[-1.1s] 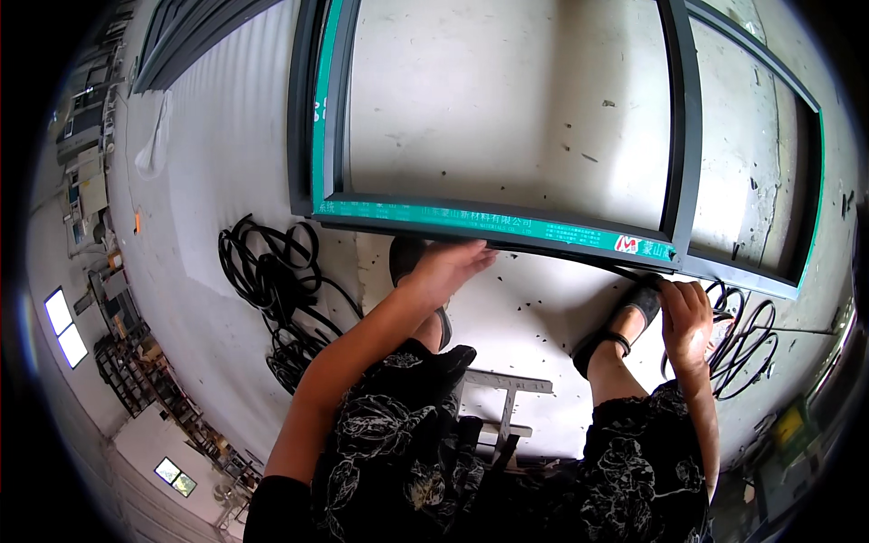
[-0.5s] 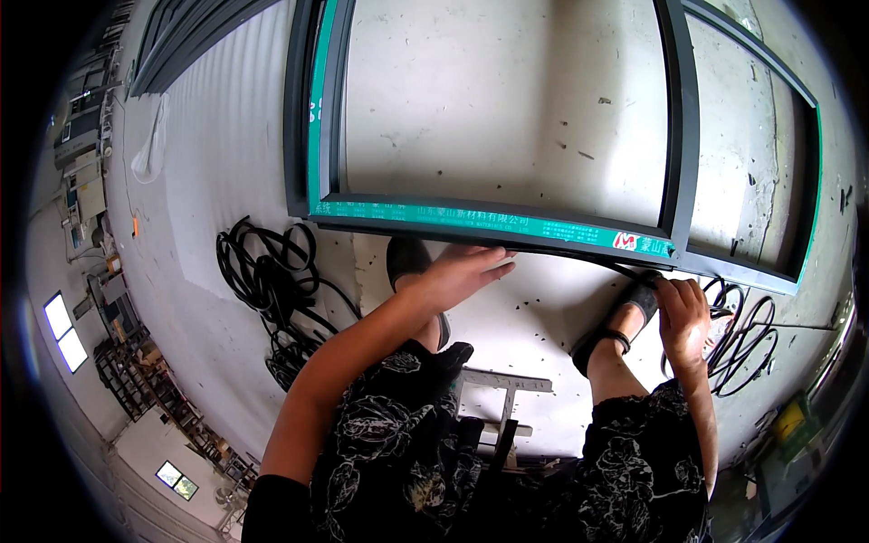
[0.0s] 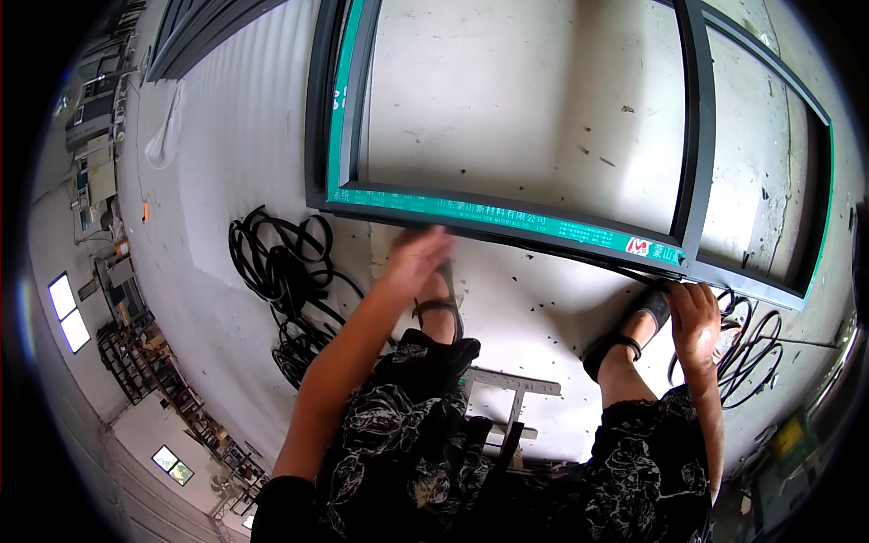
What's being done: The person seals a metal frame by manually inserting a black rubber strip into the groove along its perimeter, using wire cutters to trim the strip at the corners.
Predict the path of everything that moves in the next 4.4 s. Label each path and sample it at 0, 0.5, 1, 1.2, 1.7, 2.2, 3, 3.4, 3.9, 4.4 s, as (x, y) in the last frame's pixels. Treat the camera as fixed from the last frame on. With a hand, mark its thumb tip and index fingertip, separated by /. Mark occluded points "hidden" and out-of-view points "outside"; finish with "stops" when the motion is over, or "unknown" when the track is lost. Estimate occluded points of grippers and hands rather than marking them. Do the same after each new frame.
dark gray metal frame with green printed tape: (505, 219) (501, 212) (474, 245) (444, 247) (366, 196) (374, 198) stops
black rubber sealing strip: (625, 273) (625, 261) (560, 286) (506, 302) (452, 273) (483, 304) (484, 301) (493, 293) stops
left hand: (441, 232)/(443, 227) (336, 210)/(346, 215) (373, 229)/(383, 234) (354, 225)/(363, 226) (331, 185)/(340, 182) (390, 216)/(402, 212) (401, 226)/(412, 222) (412, 231)/(426, 228) (419, 240)/(432, 236) (434, 251)/(445, 247)
right hand: (675, 296)/(677, 287) (694, 282)/(690, 253) (600, 278)/(617, 277) (556, 294)/(564, 289) (509, 288)/(483, 261) (553, 354)/(535, 339) (545, 343)/(529, 343) (553, 336)/(539, 332) (560, 324)/(551, 314) (555, 329)/(546, 316)

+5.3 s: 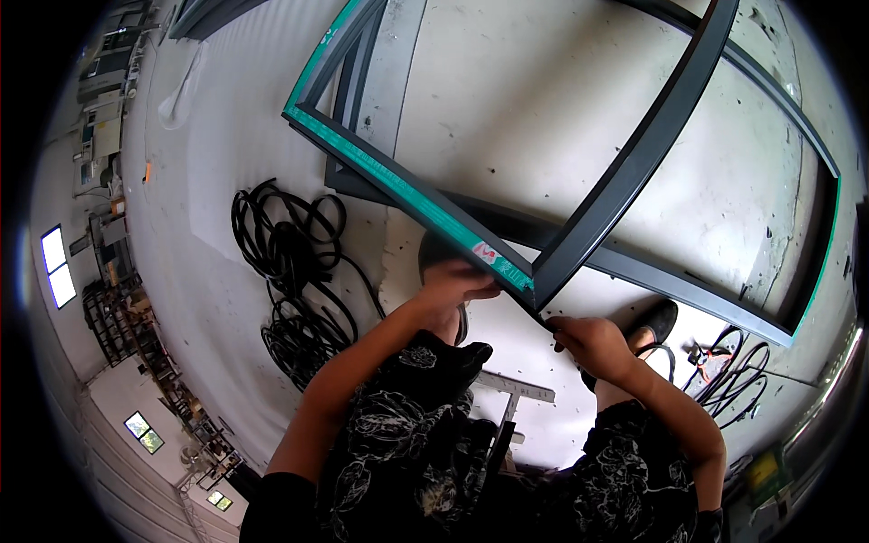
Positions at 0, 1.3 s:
left hand: (485, 275)/(492, 267) (373, 178)/(379, 177)

